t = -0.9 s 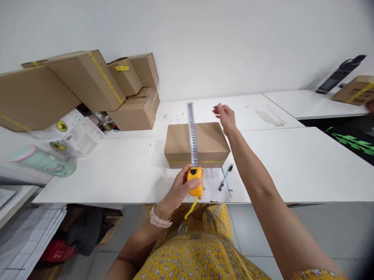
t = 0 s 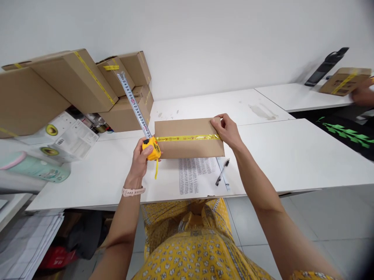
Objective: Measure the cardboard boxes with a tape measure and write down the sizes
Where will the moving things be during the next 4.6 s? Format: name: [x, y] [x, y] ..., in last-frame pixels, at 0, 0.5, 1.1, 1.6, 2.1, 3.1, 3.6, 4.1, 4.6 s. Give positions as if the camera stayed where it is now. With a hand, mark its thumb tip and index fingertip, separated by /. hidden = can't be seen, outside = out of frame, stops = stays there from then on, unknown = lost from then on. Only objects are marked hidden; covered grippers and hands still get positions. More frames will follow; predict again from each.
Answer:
brown cardboard box with yellow tape: [189, 138] [189, 137] [188, 140] [187, 141] [187, 141] [189, 149] [190, 141] stops
yellow tape measure: [151, 149] [190, 192] [193, 198] [194, 200] [193, 200] [156, 177] [164, 166] [186, 205] [188, 201]
left hand: [154, 145]/[152, 139] [196, 197]/[196, 180] [199, 202]/[196, 189] [200, 205]/[197, 191] [197, 206]/[196, 190] [159, 179]/[156, 164] [170, 169]/[164, 158] [190, 217]/[189, 195] [191, 214]/[187, 181]
right hand: [211, 119]/[214, 121] [213, 121]/[205, 120] [206, 123]/[193, 116] [201, 126]/[192, 120] [203, 127]/[192, 121] [216, 141]/[221, 127] [211, 147]/[219, 140] [241, 135]/[235, 125] [215, 169]/[210, 168]

